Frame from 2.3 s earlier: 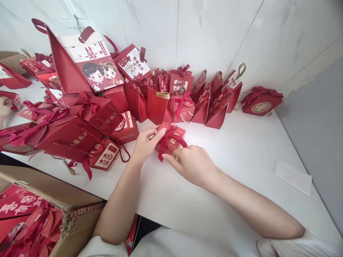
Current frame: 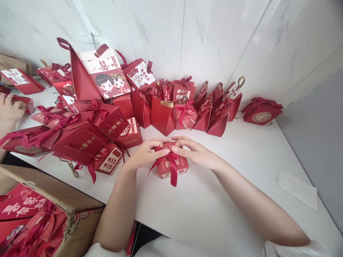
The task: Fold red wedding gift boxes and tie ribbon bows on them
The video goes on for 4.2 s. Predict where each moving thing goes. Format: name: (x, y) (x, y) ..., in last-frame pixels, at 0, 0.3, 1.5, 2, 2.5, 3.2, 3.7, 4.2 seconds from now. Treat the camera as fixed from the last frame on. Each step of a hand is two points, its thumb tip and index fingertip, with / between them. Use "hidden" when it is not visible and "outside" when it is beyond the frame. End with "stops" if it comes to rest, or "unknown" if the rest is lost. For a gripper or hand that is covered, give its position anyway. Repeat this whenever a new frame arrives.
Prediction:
left hand: (171, 150)/(160, 158) (172, 155)/(163, 159) (172, 156)/(170, 157) (170, 162)/(170, 161) (174, 158)/(174, 155) (178, 169)/(178, 147) (178, 171)/(178, 159) (179, 170)/(183, 155)
right hand: (172, 148)/(175, 155) (170, 157)/(171, 161) (174, 149)/(174, 157) (178, 154)/(181, 161) (179, 148)/(176, 153) (179, 162)/(177, 157) (178, 166)/(176, 163) (181, 164)/(172, 160)

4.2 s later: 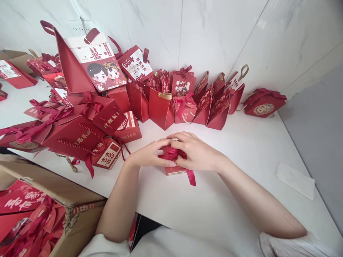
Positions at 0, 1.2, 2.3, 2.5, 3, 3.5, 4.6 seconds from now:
small red gift box with ribbon bow: (175, 158) (179, 157) (178, 159) (178, 159) (179, 161) (177, 161) (174, 150)
left hand: (177, 164)/(181, 149) (177, 160)/(170, 156) (178, 160)/(177, 155) (177, 158)/(177, 157) (175, 160)/(174, 155) (177, 151)/(173, 160) (172, 136)/(165, 146)
right hand: (179, 158)/(170, 154) (189, 159)/(185, 153) (187, 157)/(187, 160) (184, 153)/(184, 156) (182, 151)/(184, 156) (185, 154)/(193, 158) (185, 139)/(192, 146)

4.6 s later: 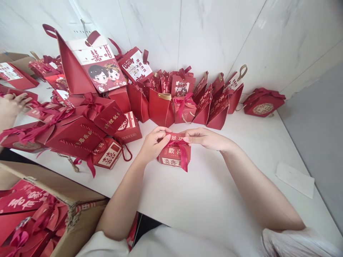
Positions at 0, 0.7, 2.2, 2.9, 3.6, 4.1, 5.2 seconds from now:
small red gift box with ribbon bow: (174, 150) (176, 149) (178, 156) (175, 155) (173, 157) (174, 158) (171, 160)
left hand: (172, 136)/(165, 146) (171, 137)/(164, 147) (170, 141)/(169, 150) (171, 138)/(168, 148) (176, 153)/(167, 149) (162, 135)/(163, 140) (133, 137)/(142, 127)
right hand: (184, 138)/(191, 145) (186, 139)/(190, 146) (183, 131)/(184, 142) (182, 156)/(170, 160) (185, 152)/(176, 143) (184, 149)/(181, 144) (181, 150)/(180, 156)

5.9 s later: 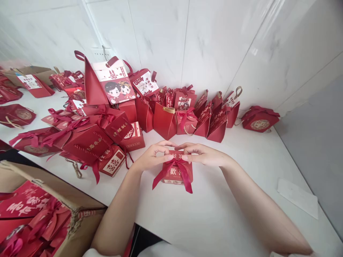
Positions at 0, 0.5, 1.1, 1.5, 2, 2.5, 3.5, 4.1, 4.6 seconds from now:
small red gift box with ribbon bow: (177, 167) (180, 167) (176, 165) (175, 165) (175, 164) (174, 166) (175, 166) (167, 166) (176, 152)
left hand: (174, 156)/(168, 163) (174, 158)/(167, 165) (171, 153)/(164, 161) (169, 153)/(163, 161) (170, 152)/(161, 160) (177, 155)/(175, 159) (169, 168)/(165, 148) (166, 181)/(155, 152) (163, 141)/(170, 137)
right hand: (183, 158)/(185, 164) (184, 156)/(188, 163) (185, 152)/(181, 159) (184, 152)/(186, 162) (186, 152)/(183, 159) (184, 151)/(187, 163) (188, 185)/(189, 137) (182, 182)/(181, 141) (191, 157)/(189, 138)

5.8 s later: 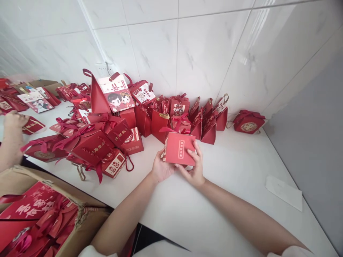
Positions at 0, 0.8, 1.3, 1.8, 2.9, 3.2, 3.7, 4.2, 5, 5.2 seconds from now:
small red gift box with ribbon bow: (180, 149) (174, 152) (179, 148) (179, 150) (188, 146) (178, 146) (173, 151) (173, 159) (172, 148) (175, 145)
right hand: (178, 163)/(187, 149) (185, 157)/(185, 151) (191, 147)/(187, 149) (191, 145)/(183, 142) (188, 147)/(181, 146) (191, 143)/(181, 145) (180, 160)/(185, 144) (172, 171)/(186, 143) (174, 165)/(190, 141) (175, 162)/(191, 141)

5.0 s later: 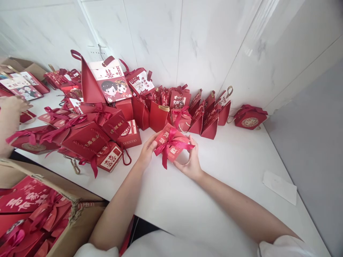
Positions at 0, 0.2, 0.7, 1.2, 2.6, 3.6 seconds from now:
small red gift box with ribbon bow: (171, 143) (175, 140) (170, 142) (167, 148) (170, 141) (153, 161)
left hand: (156, 140)/(162, 131) (160, 153)/(158, 132) (152, 147)/(155, 152) (160, 145)/(150, 149) (160, 137)/(168, 138) (137, 132)/(139, 135)
right hand: (173, 160)/(191, 136) (174, 157)/(192, 136) (172, 160)/(188, 137) (171, 162)/(183, 141) (181, 151)/(182, 134) (191, 142)/(186, 142)

